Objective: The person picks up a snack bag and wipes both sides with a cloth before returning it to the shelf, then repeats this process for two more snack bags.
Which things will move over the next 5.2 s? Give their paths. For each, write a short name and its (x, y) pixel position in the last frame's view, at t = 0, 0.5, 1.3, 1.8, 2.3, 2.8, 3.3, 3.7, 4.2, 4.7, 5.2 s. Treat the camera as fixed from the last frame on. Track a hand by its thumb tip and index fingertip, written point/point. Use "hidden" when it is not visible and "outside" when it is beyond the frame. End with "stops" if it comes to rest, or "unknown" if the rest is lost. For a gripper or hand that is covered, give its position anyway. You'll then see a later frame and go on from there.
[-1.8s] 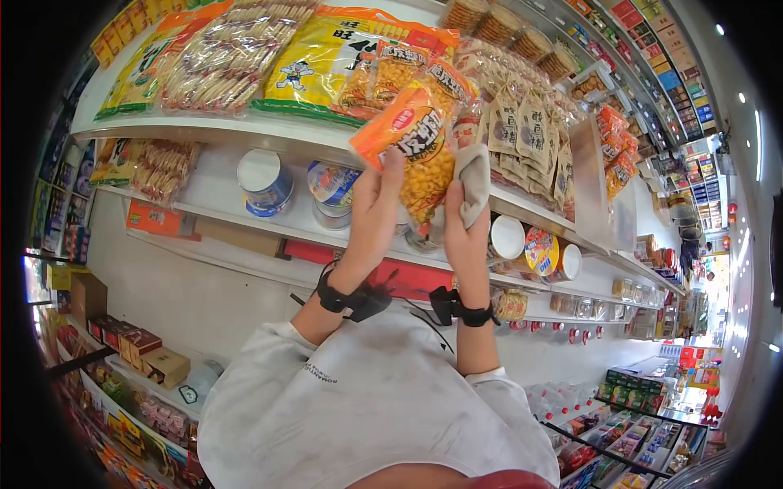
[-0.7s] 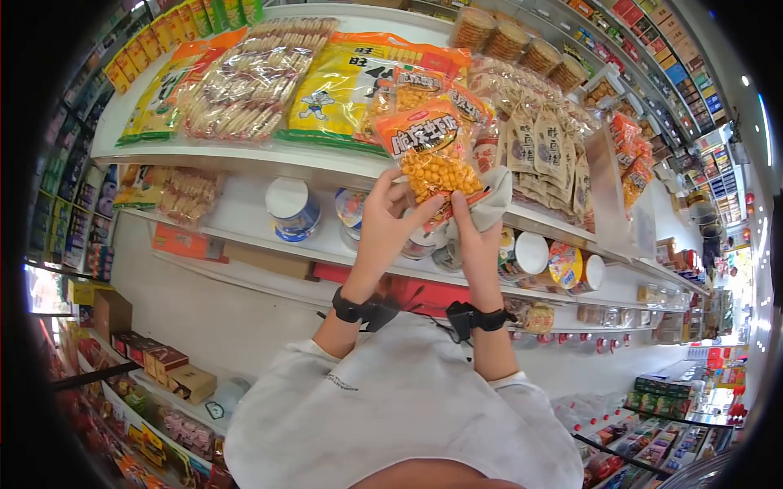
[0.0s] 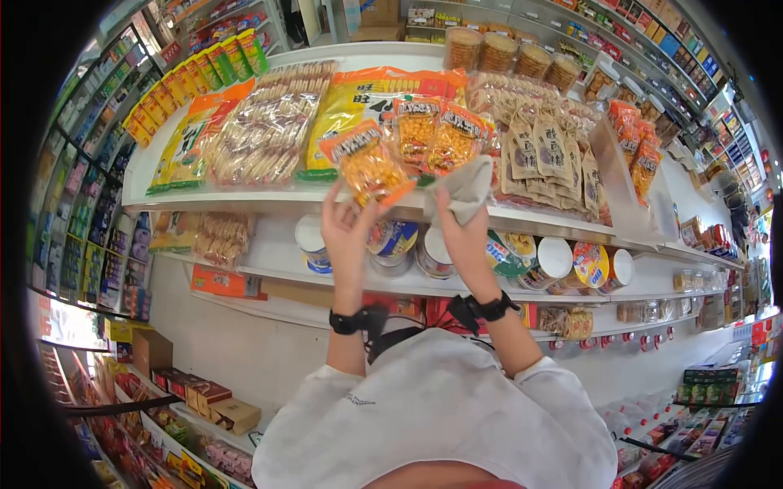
grey cleaning cloth: (465, 189) (370, 196) (679, 208) (652, 176) (693, 189) (671, 258) (632, 216) (623, 228) (564, 193) (542, 201) (515, 224)
orange snack bag: (367, 167) (368, 139) stops
orange snack bag: (645, 171) (645, 171) (645, 171) (648, 180) (678, 177) (618, 244) (590, 264) (588, 235) (539, 251) (496, 207) (495, 193)
left hand: (373, 203)/(343, 181) (358, 182)/(352, 160) (545, 200)/(543, 190) (603, 238)/(601, 232) (615, 244)/(611, 227) (619, 247)/(614, 221) (588, 267)/(594, 238) (566, 229)/(563, 187) (535, 229)/(533, 209) (460, 200)/(466, 180) (486, 213)/(486, 196)
right hand: (435, 198)/(447, 181) (390, 216)/(379, 179) (681, 207)/(673, 197) (655, 170)/(647, 164) (691, 191)/(686, 180) (660, 255)/(672, 238) (635, 223)/(632, 197) (602, 227)/(603, 214) (553, 210)/(564, 183) (532, 218)/(523, 213) (507, 271)/(517, 222)

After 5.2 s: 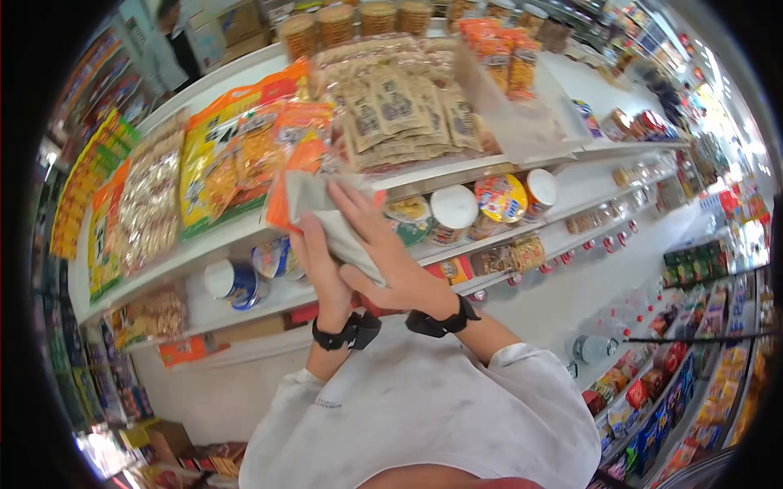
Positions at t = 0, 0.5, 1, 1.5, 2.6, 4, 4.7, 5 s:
grey cleaning cloth: (328, 218) (394, 202) (397, 169) (272, 228) (476, 144) (597, 99) (464, 175) (437, 155)
orange snack bag: (311, 189) (317, 207) (311, 183) (242, 207) (237, 191) stops
orange snack bag: (493, 64) (493, 64) (493, 64) (493, 64) (493, 64) (589, 89) (467, 153) (432, 208)
left hand: (300, 218)/(308, 195) (266, 198)/(290, 171) (311, 228)/(301, 208) (234, 247)/(226, 230) (323, 178)/(319, 169) (536, 128)/(524, 85) (448, 206)/(438, 180) (429, 215)/(414, 176)
right hand: (343, 270)/(326, 216) (375, 219)/(373, 201) (379, 192)/(386, 170) (293, 249)/(273, 233) (473, 146)/(471, 114) (600, 107)/(601, 85) (465, 202)/(468, 154) (438, 173)/(439, 137)

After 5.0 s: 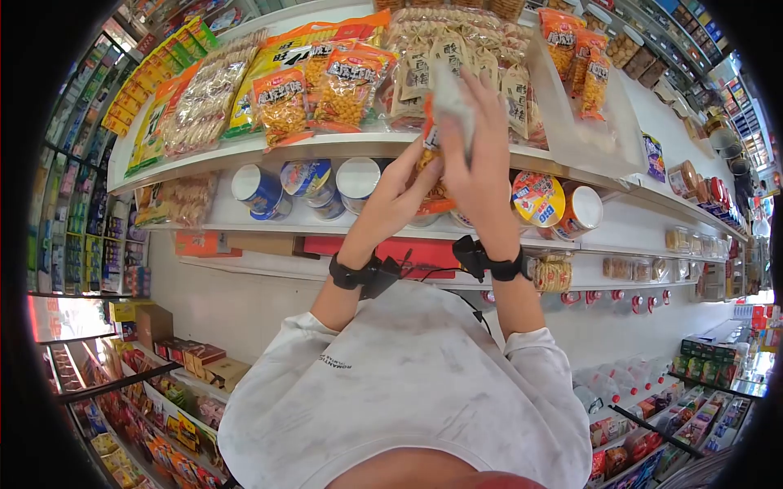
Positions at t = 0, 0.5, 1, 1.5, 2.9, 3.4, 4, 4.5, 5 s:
grey cleaning cloth: (450, 104) (433, 112) (422, 132) (290, 128) (322, 117) (409, 109) (423, 177) (492, 162) (515, 223)
orange snack bag: (438, 161) (383, 144) (348, 127) (307, 132) (317, 124) (323, 135) (373, 140) (425, 142) (484, 144)
left hand: (435, 168)/(434, 128) (376, 152)/(376, 118) (322, 140)/(311, 113) (291, 143)/(322, 120) (304, 144)/(306, 114) (310, 135)/(321, 130) (362, 128)/(375, 120) (445, 158)/(424, 132) (510, 185)/(497, 161)
right hand: (446, 122)/(458, 87) (427, 125)/(422, 117) (423, 133)/(443, 111) (295, 172)/(298, 129) (318, 147)/(337, 102) (394, 132)/(418, 104) (411, 178)/(413, 169) (493, 161)/(495, 150) (510, 192)/(502, 195)

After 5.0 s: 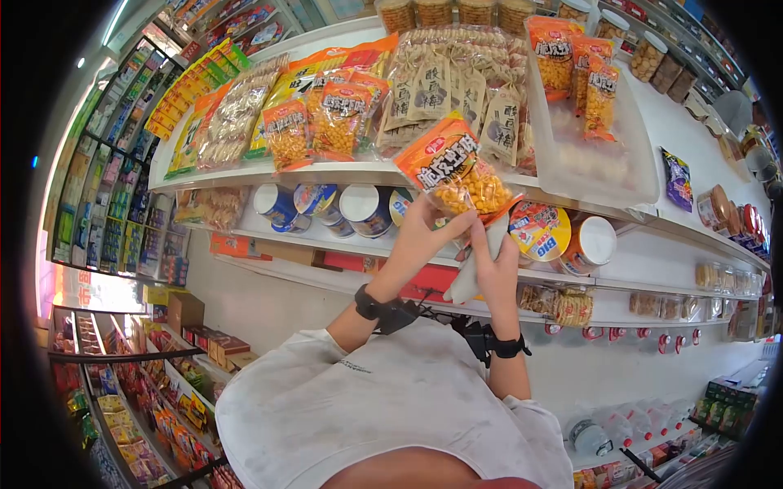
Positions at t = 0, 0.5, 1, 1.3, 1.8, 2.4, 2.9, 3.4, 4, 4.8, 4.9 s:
grey cleaning cloth: (480, 259) (434, 203) (286, 152) (282, 145) (345, 177) (463, 201) (559, 234) (551, 229) (590, 153) (588, 127) (590, 122)
orange snack bag: (458, 174) (339, 146) (301, 123) (294, 115) (301, 128) stops
orange snack bag: (601, 100) (601, 100) (601, 100) (601, 100) (601, 100) (601, 100) (601, 100) (601, 100) (601, 100) (603, 80) (604, 78)
left hand: (470, 219)/(463, 193) (338, 168)/(328, 148) (289, 154)/(280, 140) (281, 146)/(268, 131) (329, 181)/(334, 163) (440, 201)/(438, 166) (500, 202)/(514, 255) (511, 254)/(521, 227) (534, 155)/(540, 134) (500, 163)/(511, 153) (488, 164)/(498, 154)
right hand: (473, 226)/(470, 228) (437, 193)/(439, 187) (297, 175)/(291, 151) (288, 167)/(287, 143) (347, 190)/(364, 164) (469, 214)/(475, 200) (547, 250)/(561, 234) (563, 253)/(573, 217) (604, 128)/(601, 108) (593, 105)/(593, 98) (597, 104)/(598, 97)

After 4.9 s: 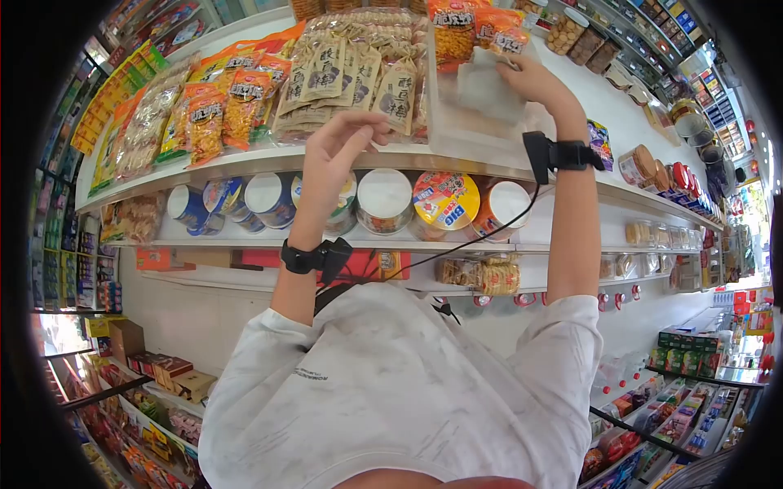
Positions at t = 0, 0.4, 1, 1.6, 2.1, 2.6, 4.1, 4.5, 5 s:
grey cleaning cloth: (489, 86) (337, 118) (208, 108) (174, 153) (164, 176) (202, 225) (387, 288) (440, 249) (319, 234)
orange snack bag: (508, 44) (365, 15) (225, 156) (203, 180) (216, 186) (220, 174) (357, 229) (336, 235) (266, 206)
left hand: (369, 130)/(381, 119) (269, 128)/(281, 86) (189, 153)/(213, 143) (182, 182)/(193, 158) (191, 184)/(207, 167) (186, 174)/(208, 151) (332, 232)/(381, 198) (296, 220)/(342, 195) (225, 190)/(265, 171)
right hand: (496, 67)/(499, 62) (374, 108)/(364, 69) (206, 144)/(203, 103) (169, 171)/(171, 132) (169, 191)/(161, 155) (208, 254)/(187, 226) (380, 325)/(367, 297) (421, 271)/(432, 231) (294, 237)/(304, 221)

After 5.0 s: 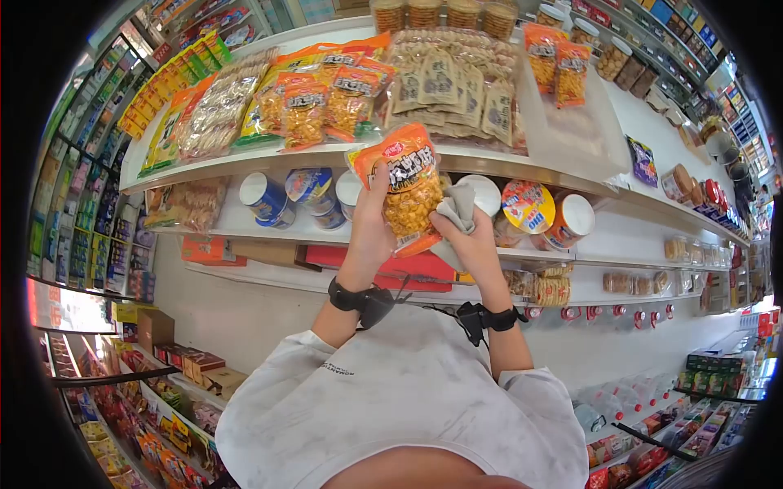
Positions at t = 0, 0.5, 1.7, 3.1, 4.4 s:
grey cleaning cloth: (455, 218) (322, 154) (393, 131) (346, 138) (466, 117)
orange snack bag: (406, 187) (364, 153) (346, 174) (324, 101) (288, 108)
left hand: (377, 163)/(411, 155) (327, 157)/(335, 140) (304, 149)/(340, 151) (300, 134)/(286, 109) (322, 119)/(313, 102)
right hand: (434, 217)/(437, 206) (316, 169)/(321, 129) (390, 131)/(413, 129) (332, 122)/(342, 122) (457, 107)/(473, 100)

